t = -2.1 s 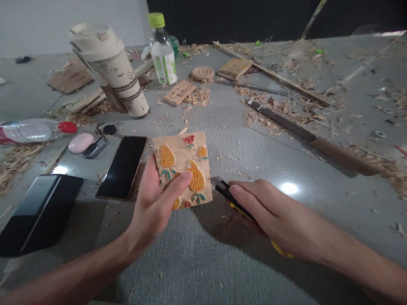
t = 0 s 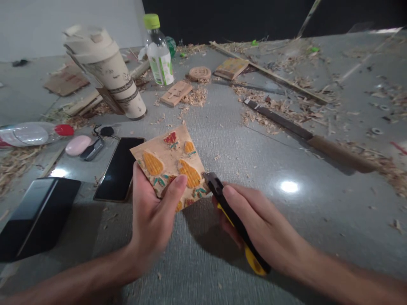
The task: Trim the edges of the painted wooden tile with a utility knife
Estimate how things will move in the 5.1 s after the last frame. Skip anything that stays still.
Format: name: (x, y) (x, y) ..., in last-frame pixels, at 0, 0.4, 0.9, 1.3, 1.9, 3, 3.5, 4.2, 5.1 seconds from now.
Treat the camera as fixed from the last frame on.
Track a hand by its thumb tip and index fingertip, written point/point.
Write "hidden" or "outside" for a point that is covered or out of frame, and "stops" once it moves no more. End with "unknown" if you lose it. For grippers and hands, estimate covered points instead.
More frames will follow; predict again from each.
painted wooden tile: (171, 169) (171, 167) (173, 169) (174, 172) hidden (175, 172) (169, 169) (190, 177) (183, 168)
black and yellow utility knife: (236, 223) (233, 211) (230, 205) (234, 213) (228, 214) (227, 212) (242, 220) (242, 198) (234, 217)
right hand: (217, 184)/(224, 225) (220, 183)/(231, 215) (217, 187)/(231, 216) (217, 192)/(232, 222) (213, 192)/(226, 224) (215, 193)/(228, 224) (219, 180)/(230, 221) (223, 194)/(225, 204) (218, 208)/(221, 211)

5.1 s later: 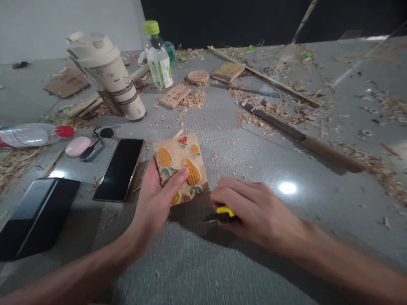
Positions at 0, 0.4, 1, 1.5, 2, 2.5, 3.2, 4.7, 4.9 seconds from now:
painted wooden tile: (181, 169) (176, 167) (176, 166) (172, 166) stops
black and yellow utility knife: (230, 215) (247, 178) (239, 173) (234, 189) (238, 183) (237, 184) (237, 183) (232, 200) (232, 202)
left hand: (191, 167)/(179, 150) (182, 161)/(173, 145) (182, 162)/(173, 145) (182, 163)/(169, 142) (182, 162)/(168, 141) (183, 164)/(171, 145) (181, 165)/(169, 141) (181, 166)/(166, 149) (182, 167)/(165, 152)
right hand: (214, 206)/(218, 210) (232, 174)/(228, 173) (229, 175)/(233, 180) (222, 193)/(222, 187) (224, 185)/(227, 181) (224, 187)/(223, 181) (223, 185)/(224, 180) (220, 180)/(234, 215) (218, 183)/(232, 217)

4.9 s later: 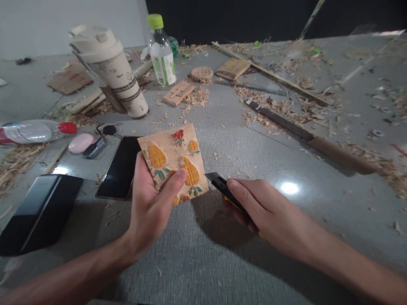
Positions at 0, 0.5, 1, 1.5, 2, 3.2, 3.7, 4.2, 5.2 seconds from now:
painted wooden tile: (175, 164) (173, 166) (172, 167) (175, 164) (173, 165) (175, 163) (180, 168) (184, 175) (187, 178)
black and yellow utility knife: (237, 202) (235, 210) (239, 214) (236, 212) (237, 217) (247, 213) (237, 196) (236, 198) (240, 210)
left hand: (186, 166)/(168, 150) (186, 170)/(166, 151) (186, 170)/(167, 151) (187, 164)/(171, 148) (188, 166)/(168, 150) (185, 167)/(168, 148) (189, 172)/(172, 148) (195, 177)/(178, 151) (197, 178)/(184, 155)
right hand: (222, 183)/(236, 218) (221, 185)/(235, 222) (219, 183)/(228, 220) (219, 180)/(226, 221) (218, 181)/(225, 222) (225, 176)/(227, 219) (230, 175)/(244, 217) (226, 179)/(241, 217) (226, 196)/(229, 214)

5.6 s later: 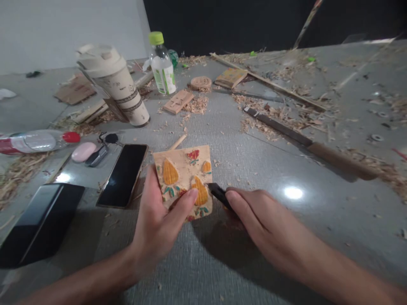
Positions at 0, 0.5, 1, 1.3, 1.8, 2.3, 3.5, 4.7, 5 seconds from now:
black and yellow utility knife: (233, 207) (245, 210) (241, 226) (236, 211) (238, 210) (235, 215) (256, 244) (241, 196) (240, 197)
left hand: (197, 184)/(181, 162) (194, 182)/(178, 160) (194, 184)/(178, 161) (195, 184)/(179, 162) (193, 183)/(175, 159) (194, 183)/(179, 160) (199, 195)/(183, 168) (192, 180)/(176, 162) (191, 185)/(172, 161)
right hand: (220, 193)/(237, 224) (224, 182)/(235, 221) (222, 192)/(234, 236) (223, 188)/(237, 228) (226, 185)/(239, 226) (223, 195)/(236, 228) (221, 193)/(237, 243) (220, 191)/(229, 200) (217, 192)/(226, 201)

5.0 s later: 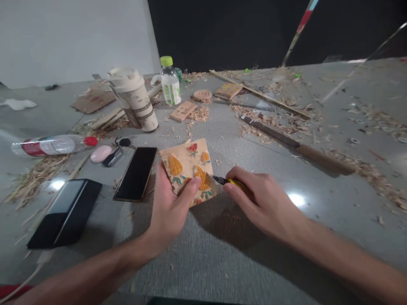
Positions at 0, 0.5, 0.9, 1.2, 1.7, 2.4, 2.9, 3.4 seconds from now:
painted wooden tile: (188, 174) (188, 174) (192, 174) (192, 175) (191, 180) (189, 181) (188, 179) (165, 171)
black and yellow utility knife: (239, 186) (229, 184) (228, 185) (229, 186) (231, 191) (231, 190) (229, 187) (234, 178)
left hand: (200, 175)/(183, 158) (201, 174)/(183, 158) (204, 178)/(186, 160) (206, 181)/(189, 164) (207, 183)/(199, 174) (203, 182)/(196, 177) (198, 180)/(189, 177) (183, 172)/(170, 169)
right hand: (221, 182)/(228, 192) (223, 181)/(228, 195) (224, 180)/(228, 196) (225, 182)/(225, 198) (222, 192)/(228, 198) (227, 191)/(227, 195) (226, 185)/(230, 192) (228, 178)/(237, 189)

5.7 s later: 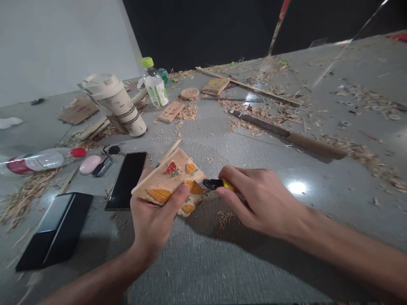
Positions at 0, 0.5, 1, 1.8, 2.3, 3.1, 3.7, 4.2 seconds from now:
black and yellow utility knife: (228, 186) (229, 184) (224, 179) (223, 193) (218, 187) (220, 189) (220, 193) (221, 196)
right hand: (214, 187)/(224, 189) (213, 188)/(226, 186) (223, 176)/(239, 195) (213, 197)/(216, 186) (216, 194)/(201, 177) (217, 193)/(200, 178) (213, 198)/(198, 186) (209, 199)/(198, 188)

